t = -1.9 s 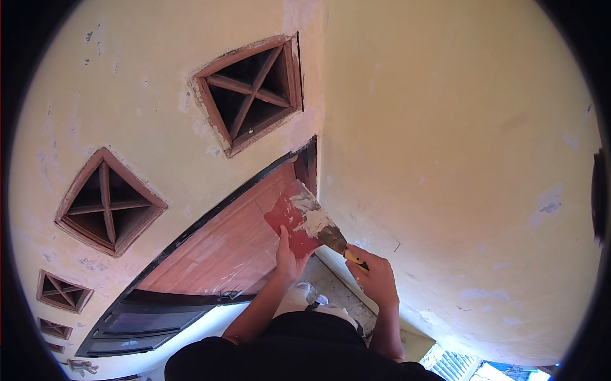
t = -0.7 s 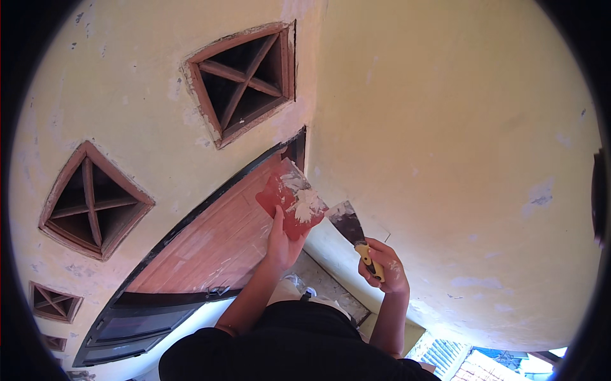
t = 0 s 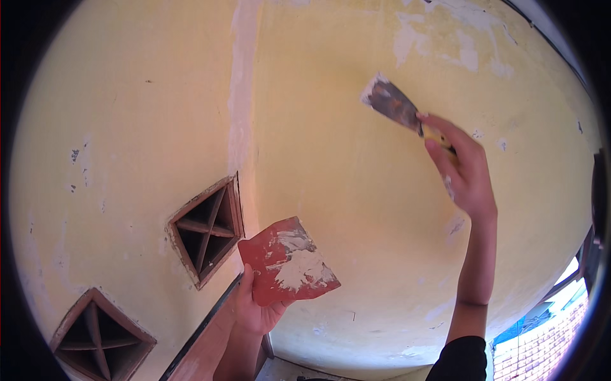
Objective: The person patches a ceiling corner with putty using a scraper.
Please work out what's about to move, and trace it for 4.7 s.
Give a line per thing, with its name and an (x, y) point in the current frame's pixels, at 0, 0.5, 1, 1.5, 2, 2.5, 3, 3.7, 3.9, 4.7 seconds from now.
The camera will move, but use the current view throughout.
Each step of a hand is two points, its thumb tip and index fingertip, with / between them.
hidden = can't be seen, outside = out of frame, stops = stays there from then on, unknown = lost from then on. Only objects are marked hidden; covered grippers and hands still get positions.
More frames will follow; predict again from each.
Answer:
red wide plastic scraper with putty: (288, 262) (264, 231) (258, 228) (271, 221) (257, 231) (246, 226) hidden hidden hidden hidden
metal putty knife with yellow and black handle: (412, 118) outside outside outside outside outside outside outside hidden hidden
left hand: (244, 262)/(279, 247) (222, 231)/(259, 220) (215, 230)/(249, 217) (231, 220)/(266, 208) (219, 229)/(253, 217) (221, 226)/(250, 216) unknown
right hand: (431, 140)/(425, 117) outside outside outside outside outside outside outside outside outside

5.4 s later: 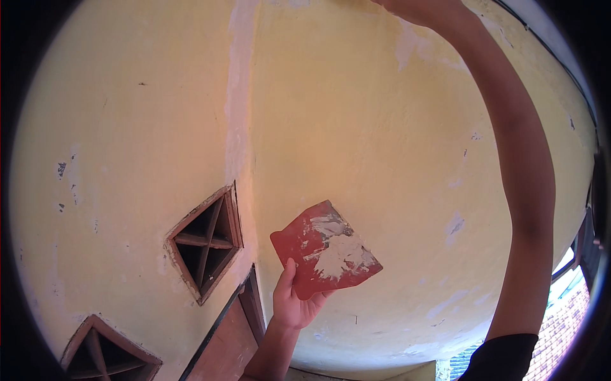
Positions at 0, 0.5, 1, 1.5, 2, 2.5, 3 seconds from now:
metal putty knife with yellow and black handle: hidden (395, 9) (380, 16) (351, 6) (357, 4) (412, 3) outside
right hand: outside (417, 11)/(414, 9) (395, 19)/(396, 21) (371, 7)/(374, 9) (378, 6)/(375, 2) outside (381, 0)/outside

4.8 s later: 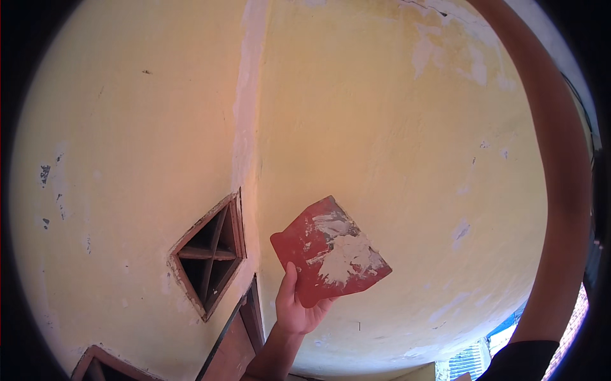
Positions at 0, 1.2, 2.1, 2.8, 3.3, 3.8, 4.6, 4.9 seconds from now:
red wide plastic scraper with putty: (329, 251) (343, 246) (376, 248) (365, 260) (356, 267) (346, 274) (360, 269) (346, 272)
metal putty knife with yellow and black handle: hidden (443, 12) (469, 5) (464, 15) (425, 3) outside (434, 7) (480, 18)
left hand: (285, 265)/(321, 244) (294, 254)/(330, 234) (323, 258)/(362, 234) (316, 268)/(351, 244) unknown
right hand: outside (464, 24)/(448, 9) (488, 18)/(475, 6) (486, 19)/(472, 11) (456, 8)/outside outside (445, 9)/outside (497, 32)/(486, 20)

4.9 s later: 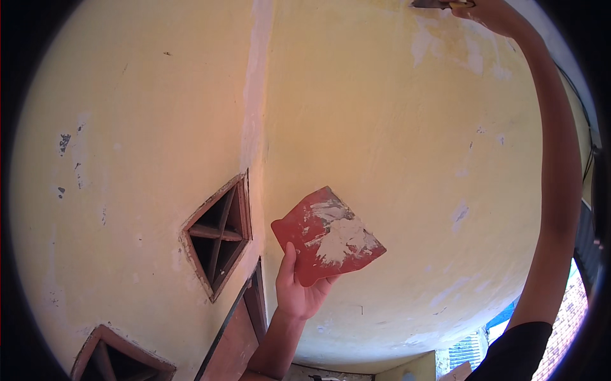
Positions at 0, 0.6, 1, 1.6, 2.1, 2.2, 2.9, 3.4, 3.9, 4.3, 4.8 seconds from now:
red wide plastic scraper with putty: (327, 236) (353, 216) (356, 268) (405, 287) (372, 286) (368, 289) (314, 284) (309, 283) (306, 283) (322, 271) (382, 225)
metal putty knife with yellow and black handle: (444, 4) (438, 18) (492, 182) (450, 277) (416, 283) (408, 288) (355, 295) (345, 294) (344, 298) (385, 273) (481, 100)
left hand: (286, 244)/(320, 225) (315, 225)/(346, 208) (319, 278)/(344, 262) (383, 290)/(395, 283) (358, 296)/(367, 283) (355, 299)/(364, 285) (306, 295)/(316, 280) (300, 294)/(311, 281) (297, 295)/(305, 283) (309, 280)/(322, 267) (346, 224)/(370, 212)
right hand: (461, 15)/(452, 6) (450, 30)/(444, 19) (491, 199)/(495, 182) (453, 286)/(453, 276) (420, 290)/(419, 283) (415, 296)/(414, 283) (364, 303)/(359, 291) (354, 299)/(349, 291) (354, 302)/(348, 297) (399, 273)/(385, 274) (495, 118)/(490, 95)

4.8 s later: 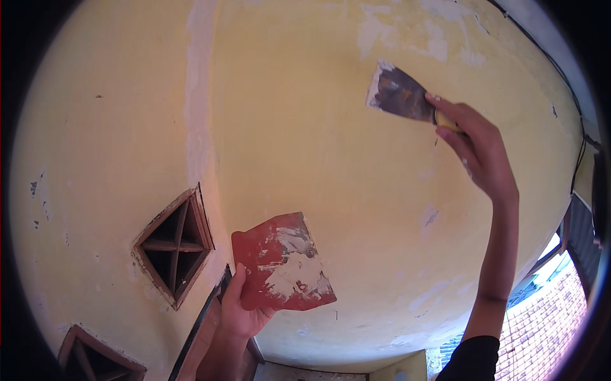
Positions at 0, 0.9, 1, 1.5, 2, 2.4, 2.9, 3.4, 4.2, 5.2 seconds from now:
red wide plastic scraper with putty: (284, 264) (254, 225) (250, 221) (266, 230) (297, 224) (287, 220) (301, 225) (309, 226) (341, 232) (284, 256)
metal putty knife with yellow and black handle: (424, 109) outside outside outside outside outside outside hidden hidden (344, 259)
right hand: (446, 132)/(437, 99) outside outside outside outside outside outside outside (466, 14)/outside (371, 265)/(353, 251)

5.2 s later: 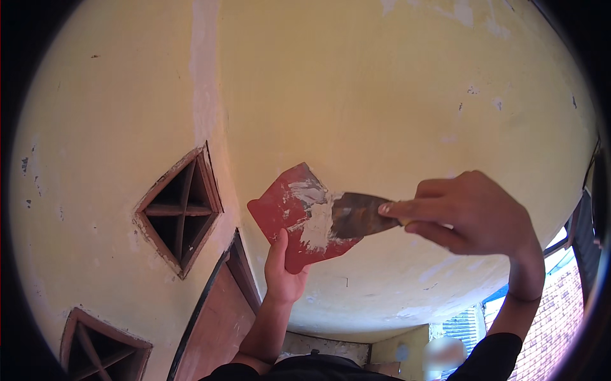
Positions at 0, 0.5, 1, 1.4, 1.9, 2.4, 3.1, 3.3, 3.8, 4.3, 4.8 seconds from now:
red wide plastic scraper with putty: (304, 215) (287, 235) (281, 230) (264, 218) (273, 187) (264, 187) (283, 194) (295, 193) (335, 194) (355, 201) (371, 225)
metal putty knife with yellow and black handle: (385, 214) (344, 253) (342, 256) (395, 181) (431, 20) outside hidden outside outside outside hidden
left hand: (274, 233)/(294, 213) (271, 253)/(285, 233) (263, 256)/(268, 233) (244, 243)/(252, 216) (242, 217)/(253, 190) (238, 211)/(250, 188) (255, 216)/(273, 193) (262, 212)/(280, 189) (306, 215)/(321, 192) (325, 223)/(337, 195) (338, 247)/(358, 216)
right hand: (418, 222)/(397, 205) (367, 268)/(356, 253) (378, 274)/(360, 254) (423, 195)/(401, 172) unknown

